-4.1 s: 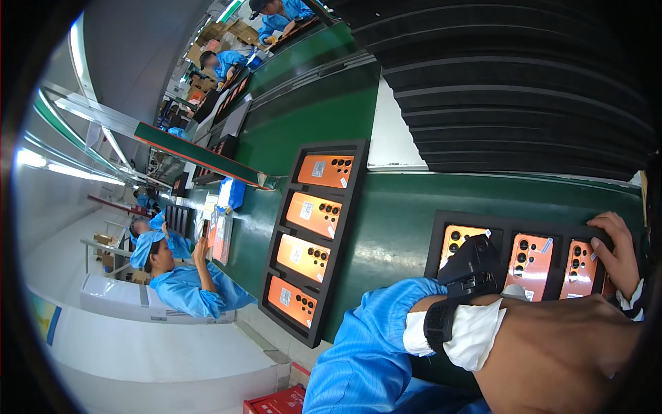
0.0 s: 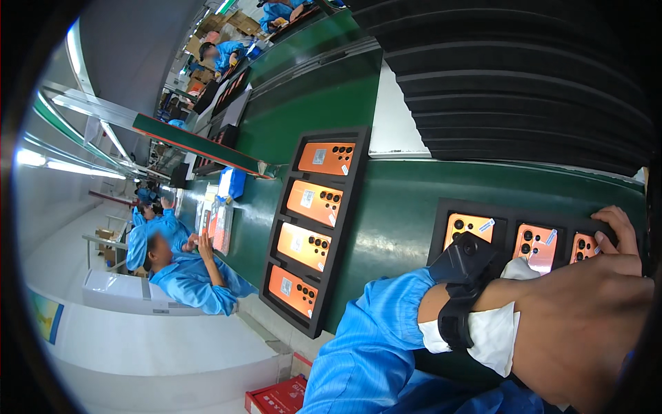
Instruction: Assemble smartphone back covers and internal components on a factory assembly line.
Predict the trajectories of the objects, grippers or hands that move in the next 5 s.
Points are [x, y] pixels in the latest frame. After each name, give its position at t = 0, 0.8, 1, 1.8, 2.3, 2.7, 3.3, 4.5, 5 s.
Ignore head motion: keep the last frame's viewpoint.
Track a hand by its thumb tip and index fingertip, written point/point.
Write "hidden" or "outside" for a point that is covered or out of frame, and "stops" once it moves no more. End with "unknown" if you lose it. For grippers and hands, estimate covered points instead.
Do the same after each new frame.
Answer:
right hand: [602, 238]/[602, 220] [601, 232]/[599, 213] [601, 232]/[600, 214] [601, 232]/[600, 213] [598, 236]/[597, 218] [598, 235]/[599, 216] [602, 235]/[601, 217] [595, 237]/[594, 218] [582, 239]/[581, 221]

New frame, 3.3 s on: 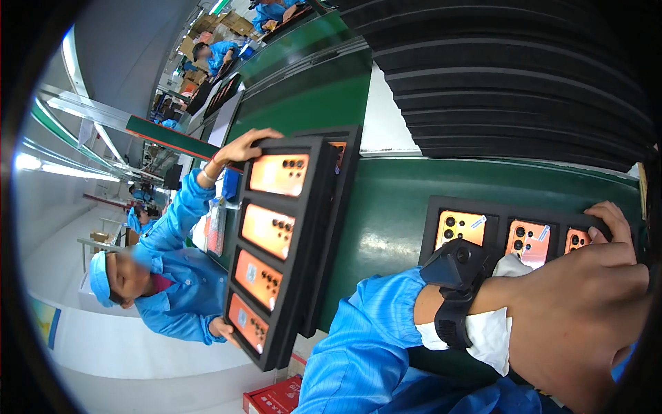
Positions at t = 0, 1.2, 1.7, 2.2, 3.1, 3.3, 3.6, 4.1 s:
right hand: [599, 233]/[598, 215] [592, 235]/[590, 215] [579, 237]/[578, 219] [580, 233]/[578, 217] [570, 225]/[568, 207] [567, 219]/[565, 201] [562, 210]/[560, 190] [566, 212]/[563, 196]

